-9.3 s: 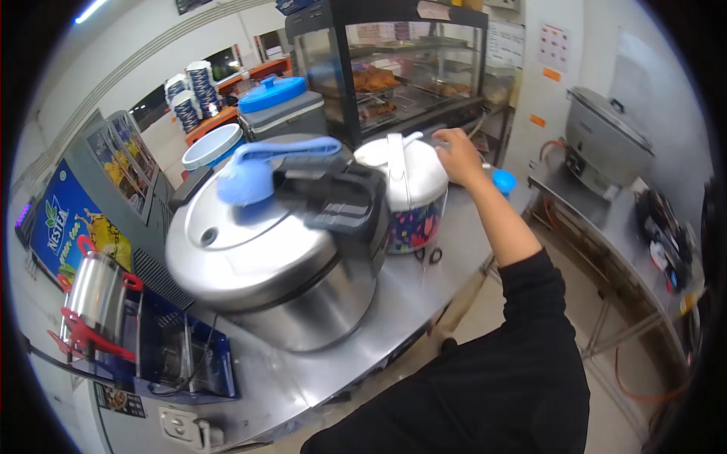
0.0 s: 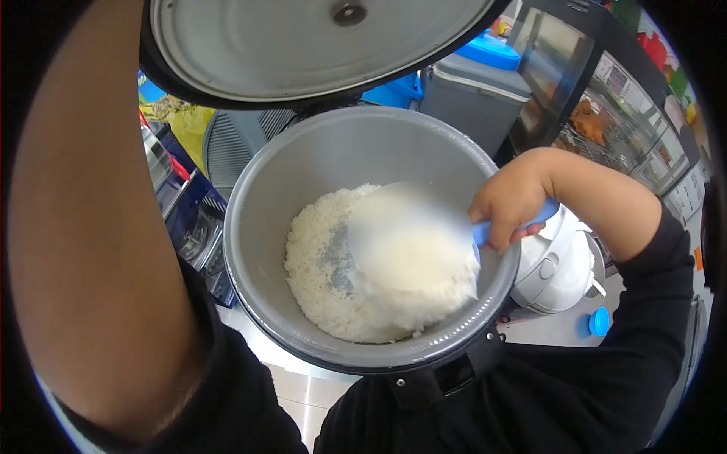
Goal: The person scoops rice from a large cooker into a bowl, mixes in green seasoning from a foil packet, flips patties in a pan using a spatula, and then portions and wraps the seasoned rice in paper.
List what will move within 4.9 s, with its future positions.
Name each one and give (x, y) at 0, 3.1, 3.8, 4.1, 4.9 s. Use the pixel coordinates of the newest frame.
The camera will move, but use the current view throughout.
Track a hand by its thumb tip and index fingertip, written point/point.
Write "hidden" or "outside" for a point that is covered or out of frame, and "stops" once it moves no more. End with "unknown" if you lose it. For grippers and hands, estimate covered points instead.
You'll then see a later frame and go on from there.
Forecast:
blue plastic rice scoop: (454, 241) (412, 304) (631, 209) (608, 257) (415, 184)
right hand: (509, 251)/(510, 247) (471, 271)/(463, 262) (619, 235)/(611, 228) (603, 279)/(607, 276) (447, 209)/(441, 180)

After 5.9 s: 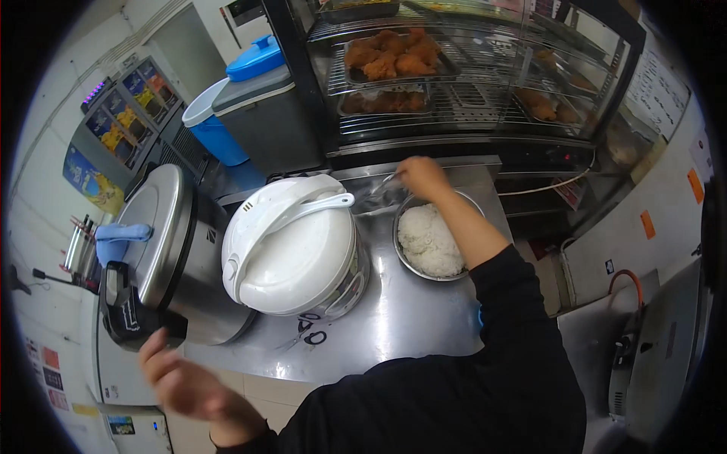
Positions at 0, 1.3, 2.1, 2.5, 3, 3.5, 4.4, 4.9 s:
silver foil seasoning packet: (378, 195) (447, 171) (430, 158) (441, 147) (396, 170) (381, 183) (377, 191) (377, 191)
steel mixing bowl: (435, 238) (435, 238) (435, 238) (435, 238) (435, 238) (435, 238) (436, 240) (425, 269)
white rice paddle: (480, 244) (480, 244) (480, 244) (480, 244) (471, 243) (466, 218) (454, 243) (425, 291)
left hand: (218, 398)/(166, 361) (411, 182)/(408, 178) (401, 170)/(393, 169) (403, 147)/(395, 140) (367, 150)/(367, 144) (349, 166)/(345, 163) (407, 265)/(403, 249) (398, 302)/(395, 286)
right hand: (404, 180)/(399, 172) (472, 191)/(473, 184) (456, 171)/(458, 165) (454, 174)/(455, 169) (473, 248)/(470, 237) (483, 233)/(474, 224) (475, 240)/(474, 238) (447, 306)/(448, 302)

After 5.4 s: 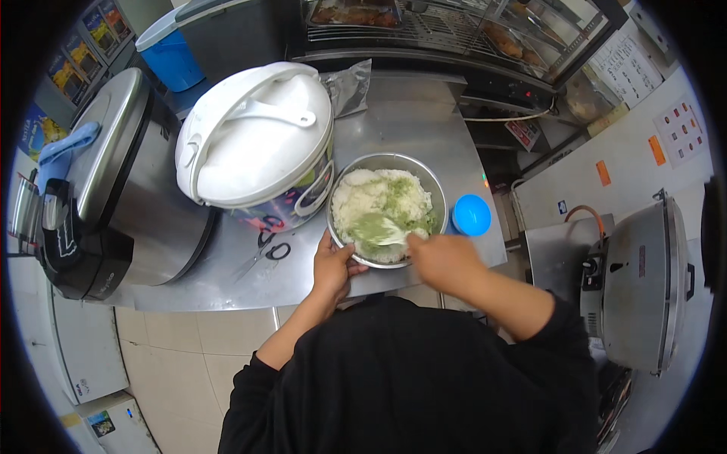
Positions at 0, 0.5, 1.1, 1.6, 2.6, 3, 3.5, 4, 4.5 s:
steel mixing bowl: (386, 210) (378, 228) (380, 229) (381, 229) (386, 225) (388, 226) (384, 224) (389, 224) (390, 227)
white rice paddle: (393, 235) (390, 242) (390, 242) (395, 234) (419, 224) (394, 234) (385, 229) (393, 260) (424, 229)
left hand: (355, 242)/(345, 221) (346, 251)/(338, 229) (349, 252)/(336, 231) (353, 260)/(332, 240) (359, 265)/(340, 239) stops
right hand: (416, 250)/(418, 245) (414, 257)/(424, 234) (418, 266)/(433, 255) (437, 220)/(435, 217) (451, 214)/(452, 218) (428, 255)/(427, 245) (413, 228)/(414, 226) (414, 261)/(417, 259) (449, 216)/(451, 220)

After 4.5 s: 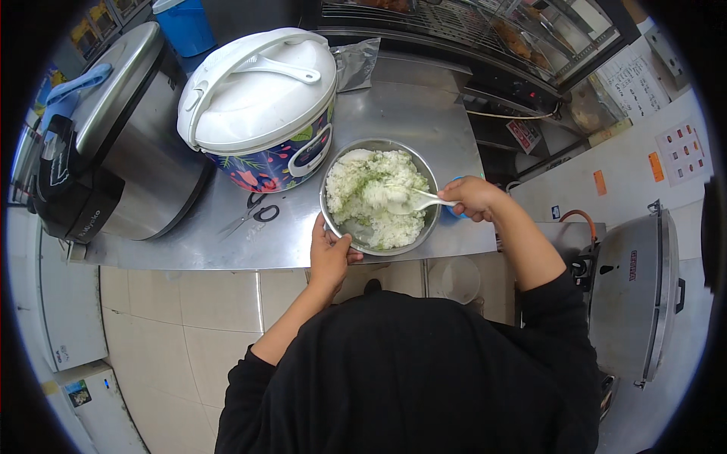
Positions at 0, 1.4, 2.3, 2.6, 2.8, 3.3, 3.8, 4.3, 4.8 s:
steel mixing bowl: (379, 197) (376, 200) (379, 200) (377, 197) (369, 203) (365, 203) (368, 202) stops
white rice paddle: (413, 202) (417, 169) (369, 215) (402, 193) (425, 167) (373, 174) (374, 204) (389, 182) (409, 182)
left hand: (348, 234)/(326, 209) (331, 221)/(327, 191) (331, 216)/(329, 189) (330, 214)/(329, 187) (318, 207)/(320, 183) (313, 196)/(313, 173) (312, 194)/(311, 174) (315, 192)/(314, 170) (313, 203)/(314, 185)
right hand: (440, 193)/(441, 198) (445, 184)/(446, 180) (403, 222)/(414, 225) (428, 197)/(436, 198) (451, 168)/(462, 170) (413, 194)/(414, 189) (410, 201)/(422, 207) (418, 179)/(432, 181) (417, 194)/(427, 199)

